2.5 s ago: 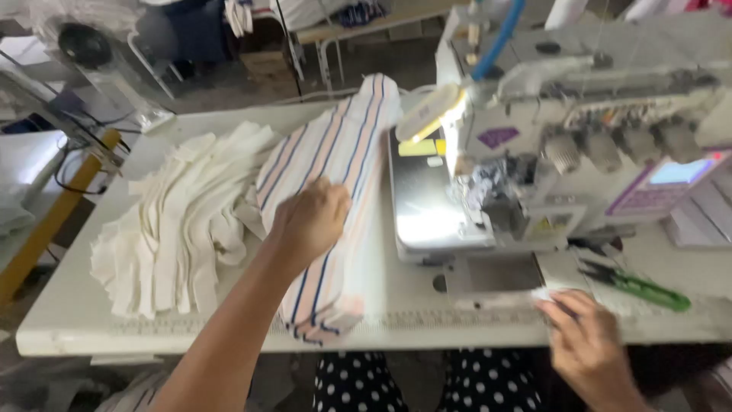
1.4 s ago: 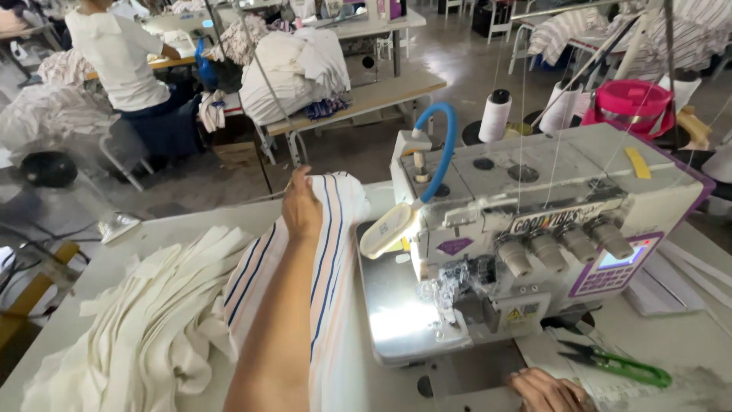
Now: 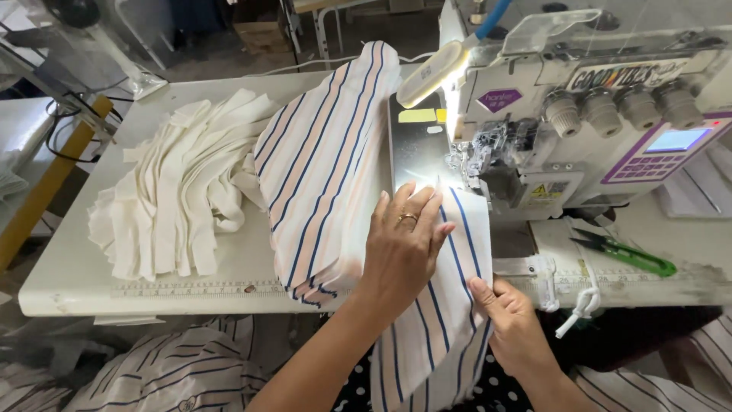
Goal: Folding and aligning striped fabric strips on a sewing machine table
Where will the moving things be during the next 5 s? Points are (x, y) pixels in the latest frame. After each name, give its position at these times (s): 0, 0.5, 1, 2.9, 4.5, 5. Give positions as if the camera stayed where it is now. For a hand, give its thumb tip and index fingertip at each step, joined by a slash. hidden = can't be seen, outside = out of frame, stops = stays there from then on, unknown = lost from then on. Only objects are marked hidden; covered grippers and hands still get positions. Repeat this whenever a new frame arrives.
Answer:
striped fabric panel: (444, 295) (437, 260) (430, 258) (422, 252) stops
left hand: (449, 224)/(440, 194) (439, 196)/(432, 169) (437, 205)/(437, 178) (178, 175)/(147, 154) (222, 170)/(220, 150) (220, 146)/(219, 152)
right hand: (473, 279)/(457, 283) (471, 256)/(460, 259) (472, 263)/(472, 291) unknown

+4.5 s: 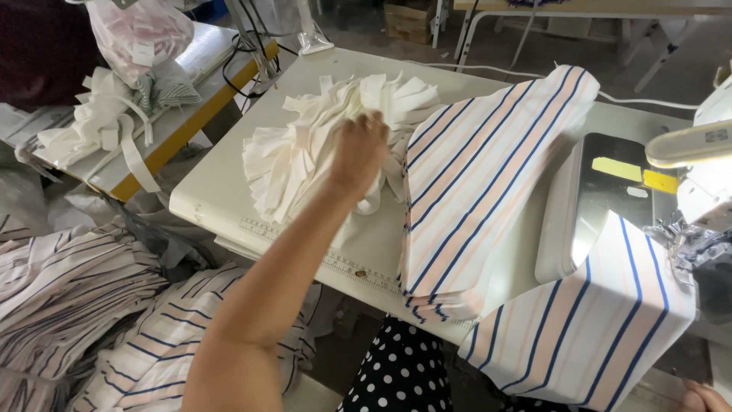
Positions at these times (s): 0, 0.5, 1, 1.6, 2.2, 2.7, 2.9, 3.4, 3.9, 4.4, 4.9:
striped fabric panel: (595, 320) (595, 320) (595, 320) (595, 320) (595, 320) (595, 320) (598, 367) (598, 363) (623, 370) (611, 357) (617, 352)
white ribbed fabric strip: hidden (377, 113) (384, 113) (599, 372) (662, 355) (650, 350) (652, 364) (657, 359) (663, 367) (663, 363) (671, 357)
left hand: (372, 147)/(379, 128) (384, 124)/(377, 129) (384, 72)/(377, 72) (645, 291)/(648, 256) (708, 314)/(712, 303) (676, 281)/(677, 277) (682, 306)/(670, 303) (684, 294)/(666, 292) (687, 316)/(704, 307) (691, 305)/(705, 288) (698, 306)/(695, 294)

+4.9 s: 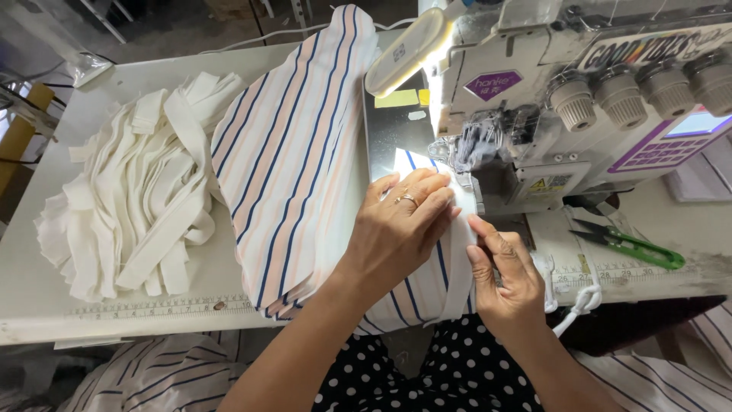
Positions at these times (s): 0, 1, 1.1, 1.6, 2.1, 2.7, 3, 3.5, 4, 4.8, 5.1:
striped fabric panel: (423, 275) (419, 226) (414, 223) (387, 300) (429, 275) (303, 393) outside (316, 368) (332, 355) (312, 357) (333, 333)
white ribbed fabric strip: (461, 257) (469, 251) (468, 245) (422, 369) (345, 296) (336, 341) (335, 377) (351, 338) (368, 346) (367, 307) (360, 308)
left hand: (453, 208)/(451, 198) (467, 262)/(485, 241) (468, 279)/(488, 254) outside (188, 394)/(213, 362) outside outside outside outside outside/(281, 398) outside/(285, 396)
right hand: (473, 252)/(473, 221) (475, 277)/(461, 259) (472, 282)/(463, 270) (473, 346)/(463, 326) (474, 408)/(414, 371) outside outside outside outside outside (297, 409)/(293, 397)

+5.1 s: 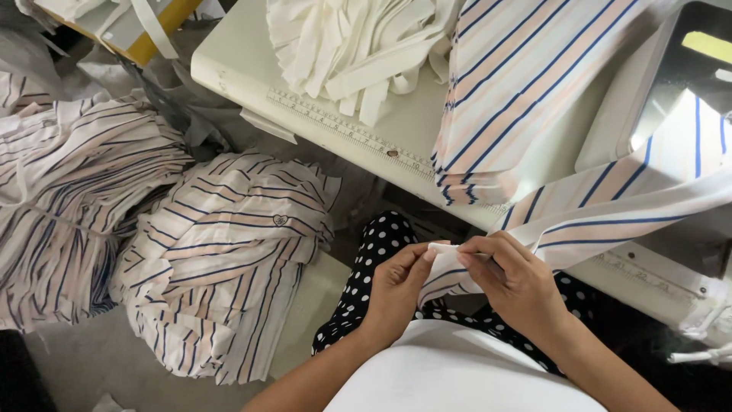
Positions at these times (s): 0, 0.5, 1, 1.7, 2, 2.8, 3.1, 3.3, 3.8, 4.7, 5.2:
striped fabric panel: (600, 212) (604, 216) (614, 211) (595, 269) (634, 288) (603, 243) (607, 240) (600, 236) (599, 232) (652, 230) (666, 212)
white ribbed fabric strip: (589, 214) (598, 213) (607, 220) (647, 312) (679, 341) (634, 298) (631, 293) (626, 289) (629, 284) (676, 314) (693, 292)
left hand: (431, 254)/(447, 247) (438, 265)/(455, 258) (459, 283)/(460, 272) outside outside (521, 405)/(527, 407) (532, 408)/(531, 403) (536, 404)/(529, 397) (537, 391)/(525, 384) (592, 245)/(590, 249) (600, 201)/(590, 210)
right hand: (466, 260)/(464, 251) (468, 263)/(472, 259) (469, 273)/(474, 269) outside outside/(727, 215) (644, 305)/(634, 303) (638, 304)/(631, 304) (633, 304)/(632, 309) (632, 323)/(642, 305) (668, 356)/(648, 341) (677, 334)/(661, 316)

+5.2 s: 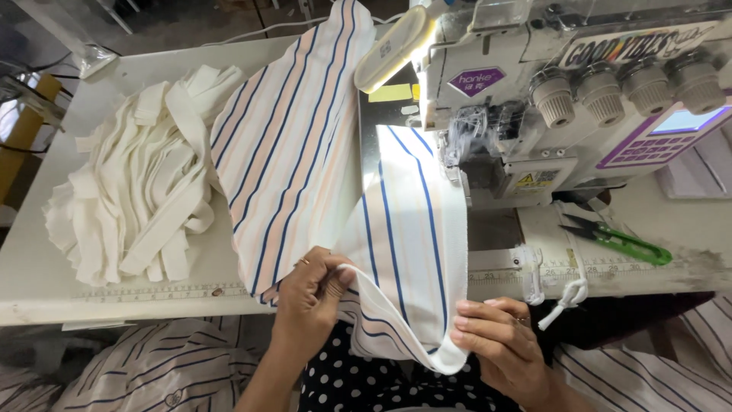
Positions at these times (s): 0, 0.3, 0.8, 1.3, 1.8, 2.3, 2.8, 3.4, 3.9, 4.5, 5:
striped fabric panel: (406, 246) (402, 224) (390, 181) (376, 163) (391, 207) (397, 210) (399, 211) (398, 199) (398, 204) (400, 203) (397, 188)
white ribbed fabric strip: (456, 303) (454, 273) (441, 232) (437, 193) (443, 223) (448, 227) (449, 222) (451, 215) (451, 215) (454, 214) (453, 204)
left hand: (350, 270)/(351, 278) (346, 229)/(348, 236) (339, 155)/(341, 158) (318, 123)/(320, 124) (436, 378)/(445, 377) (441, 381)/(444, 379) (439, 385)/(441, 382) (442, 375)/(444, 363) (444, 397)/(454, 382) (445, 392)/(447, 378) (444, 368)/(448, 355)
right hand: (471, 342)/(454, 333) (469, 306)/(453, 302) (455, 227)/(443, 231) (450, 195)/(443, 194) (465, 209)/(450, 196) (453, 215)/(472, 195) (452, 232)/(468, 210) (453, 251)/(477, 221) (456, 224)/(471, 197) (458, 269)/(474, 240) (460, 252)/(473, 227)

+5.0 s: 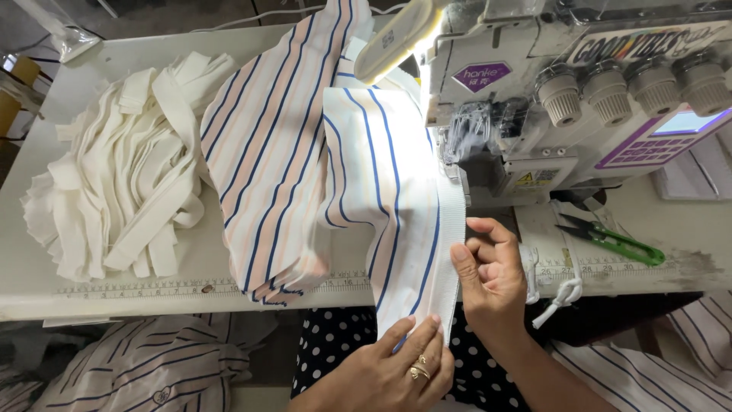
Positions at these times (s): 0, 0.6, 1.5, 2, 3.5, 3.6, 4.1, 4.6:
striped fabric panel: (395, 183) (389, 176) (387, 169) (382, 148) (379, 96) (379, 96) (367, 86) (355, 55)
white ribbed fabric strip: (452, 200) (452, 198) (454, 187) (452, 176) (434, 124) (433, 124) (423, 96) (408, 65)
left hand: (441, 368)/(445, 355) (444, 350)/(449, 327) (451, 346)/(459, 320) (457, 297)/(466, 276) (446, 201)/(463, 188) (453, 196)/(459, 184) (452, 183)/(443, 172) (396, 96)/(416, 73)
right hand: (458, 249)/(471, 225) (453, 267)/(476, 232) (463, 262)/(476, 237) (465, 223)/(477, 207) (473, 205)/(462, 183) (472, 197)/(457, 178) (534, 236)/(531, 217) (619, 227)/(602, 224)

